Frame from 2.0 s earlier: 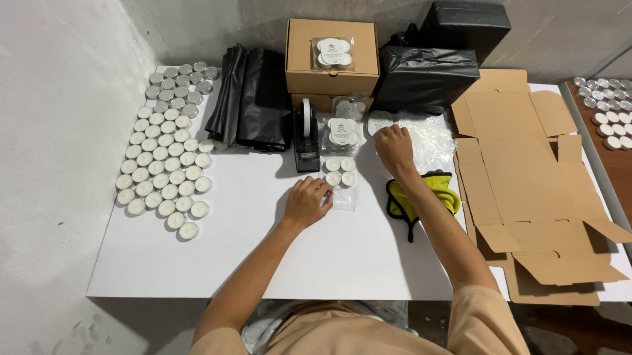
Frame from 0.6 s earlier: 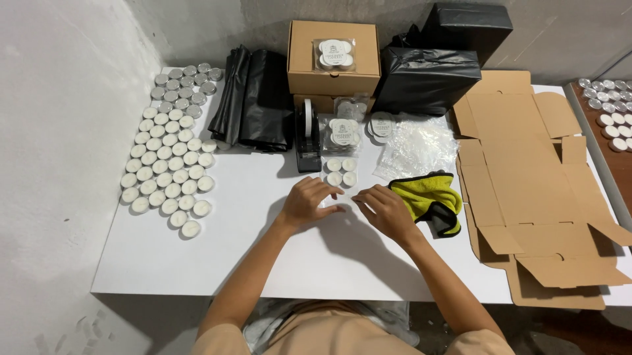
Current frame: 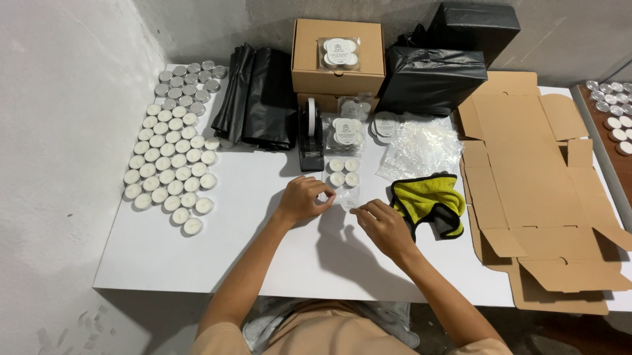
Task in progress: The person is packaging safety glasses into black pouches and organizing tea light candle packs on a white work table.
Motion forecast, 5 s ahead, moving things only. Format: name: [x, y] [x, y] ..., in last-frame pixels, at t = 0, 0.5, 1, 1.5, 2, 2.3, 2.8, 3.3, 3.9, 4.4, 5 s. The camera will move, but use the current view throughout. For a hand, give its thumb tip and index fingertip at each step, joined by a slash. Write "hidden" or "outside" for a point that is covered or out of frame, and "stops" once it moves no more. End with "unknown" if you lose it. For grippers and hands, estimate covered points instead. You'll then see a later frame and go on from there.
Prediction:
clear bag of four tea lights: [344, 177] [344, 177] [342, 177] [343, 176] [344, 175] [344, 174] [344, 175] [344, 176] [343, 177] [345, 177] [352, 208]
white printed label card: [349, 203] [348, 204] [345, 197] [351, 193] [346, 180] [345, 173] [346, 172] [346, 172] [346, 172] [346, 172] hidden
left hand: [333, 197]/[332, 196] [334, 195]/[333, 194] [335, 191]/[333, 190] [336, 193]/[335, 193] [338, 194]/[337, 193] [339, 195]/[338, 194] [337, 202]/[337, 195] [316, 194]/[325, 190] [327, 200]/[326, 197] [326, 197]/[326, 195] [340, 183]/[336, 183]
right hand: [358, 213]/[355, 214] [356, 213]/[355, 214] [342, 208]/[343, 214] [352, 204]/[356, 210] [353, 197]/[350, 195] [350, 189]/[353, 194] [350, 202]/[350, 198] [358, 194]/[356, 191] [362, 193]/[361, 191] [363, 195]/[361, 193] [375, 185]/[383, 170]

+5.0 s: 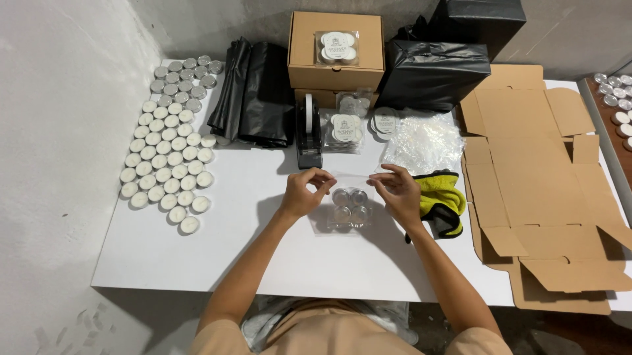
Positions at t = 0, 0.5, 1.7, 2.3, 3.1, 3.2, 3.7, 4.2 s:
clear bag of four tea lights: [350, 207] [342, 210] [340, 192] stops
left hand: [337, 182]/[333, 181] [326, 196]/[325, 194] [306, 143]/[303, 147] [309, 146]/[308, 149] [307, 161]/[304, 157] [307, 162]/[297, 156] stops
right hand: [373, 183]/[381, 168] [354, 214]/[355, 200] [351, 207]/[345, 189] [349, 206]/[344, 187] [349, 206]/[344, 187] [349, 207]/[346, 184] [345, 202]/[348, 176] [312, 176]/[308, 152]

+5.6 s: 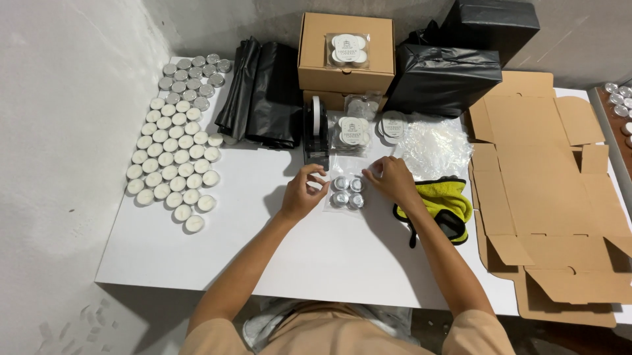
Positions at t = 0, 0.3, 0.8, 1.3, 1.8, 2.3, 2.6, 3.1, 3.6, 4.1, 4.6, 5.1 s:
clear bag of four tea lights: [348, 191] [347, 192] [353, 204] [358, 211] [357, 211] [351, 210] [351, 210] [350, 211] [356, 202] [351, 211] [346, 210] [348, 202]
piece of clear tape: hidden hidden [315, 166] [313, 166] [310, 163] [314, 155] [318, 157] [318, 160] [312, 156] [322, 163] [329, 170] [343, 189]
left hand: [327, 184]/[319, 169] [337, 189]/[326, 174] [345, 193]/[319, 179] [351, 196]/[314, 177] [347, 195]/[312, 179] [339, 192]/[317, 178] [338, 193]/[315, 177] [340, 193]/[312, 177] [325, 183]/[301, 170] [337, 187]/[322, 176] [328, 198]/[325, 195] [332, 206]/[333, 203]
right hand: [365, 174]/[376, 170] [364, 171]/[367, 171] [365, 192]/[368, 171] [371, 197]/[371, 180] [368, 194]/[371, 181] [364, 196]/[364, 186] [368, 194]/[368, 177] [365, 192]/[368, 171] [373, 187]/[376, 167] [368, 192]/[371, 174] [353, 232]/[353, 189] [352, 215]/[356, 182]

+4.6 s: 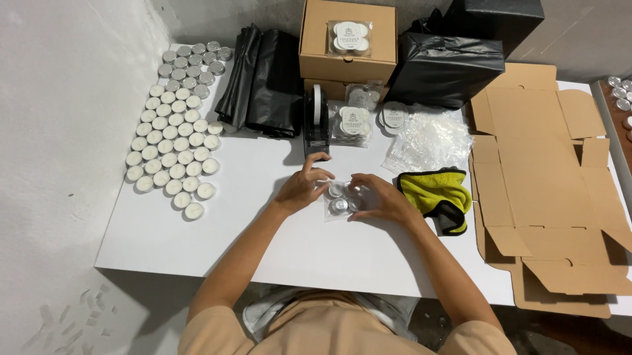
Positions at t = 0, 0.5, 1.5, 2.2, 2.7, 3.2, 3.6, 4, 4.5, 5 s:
clear bag of four tea lights: [346, 197] [348, 189] [347, 186] [347, 186] [348, 187] [349, 186] [347, 186] [349, 209] [350, 172] [352, 160]
piece of clear tape: [329, 158] [343, 177] [347, 182] hidden hidden hidden hidden hidden hidden hidden
left hand: [328, 186]/[325, 183] [332, 193]/[333, 189] [340, 188]/[346, 182] [339, 192]/[341, 191] [337, 195]/[342, 192] [335, 194]/[343, 192] [335, 196]/[345, 194] [342, 203]/[338, 186] [341, 181]/[350, 173] [332, 192]/[331, 183]
right hand: [352, 220]/[352, 177] [352, 203]/[356, 170] [353, 190]/[354, 187] [354, 186]/[359, 185] [349, 185]/[354, 183] [348, 181]/[356, 167] [345, 179]/[351, 168] [355, 214]/[357, 191] [364, 187]/[361, 174] [356, 188]/[350, 165]

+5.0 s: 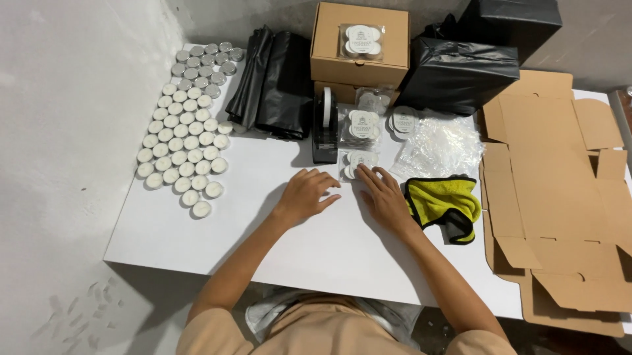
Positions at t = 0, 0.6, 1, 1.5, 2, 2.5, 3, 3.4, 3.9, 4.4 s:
white tea light candle: [201, 209] [208, 206] [210, 211] [337, 187] [385, 183] [386, 182] [386, 181] [385, 180] [385, 180] [381, 183]
yellow and black cloth: [444, 205] [444, 205] [442, 197] [434, 202] [396, 209] [393, 210] [396, 209] [393, 213] stops
left hand: [338, 196]/[337, 187] [213, 207]/[184, 210] [222, 211]/[202, 210] [345, 200]/[340, 175] [391, 190]/[390, 173] [389, 190]/[390, 172] [392, 194]/[391, 175] [389, 194]/[390, 173] stops
right hand: [363, 193]/[358, 169] [362, 192]/[367, 165] [398, 190]/[402, 164] [431, 189]/[427, 178] [406, 183]/[403, 175] [393, 188]/[390, 183] [399, 188]/[397, 176] [396, 192]/[388, 183] [390, 197]/[388, 189] [393, 190]/[389, 176]

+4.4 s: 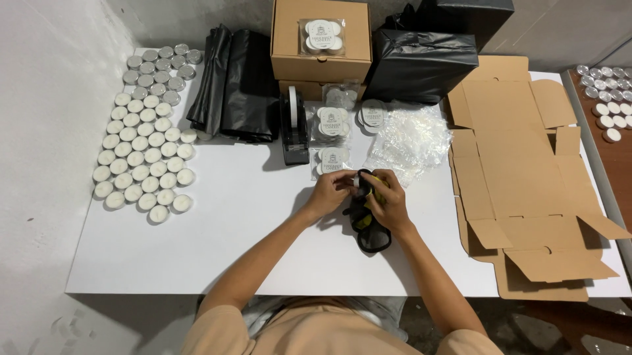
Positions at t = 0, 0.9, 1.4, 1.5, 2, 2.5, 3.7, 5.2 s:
white tea light candle: [355, 181] [367, 190] [363, 189] [363, 188] [362, 182] [364, 184] [359, 183] [357, 181]
right hand: [368, 188]/[362, 174] [378, 176]/[370, 183] [373, 179]/[369, 184] [365, 191]/[368, 184] [358, 195]/[361, 183] [371, 193]/[368, 185] [363, 196]/[363, 174] [367, 190]/[364, 179]

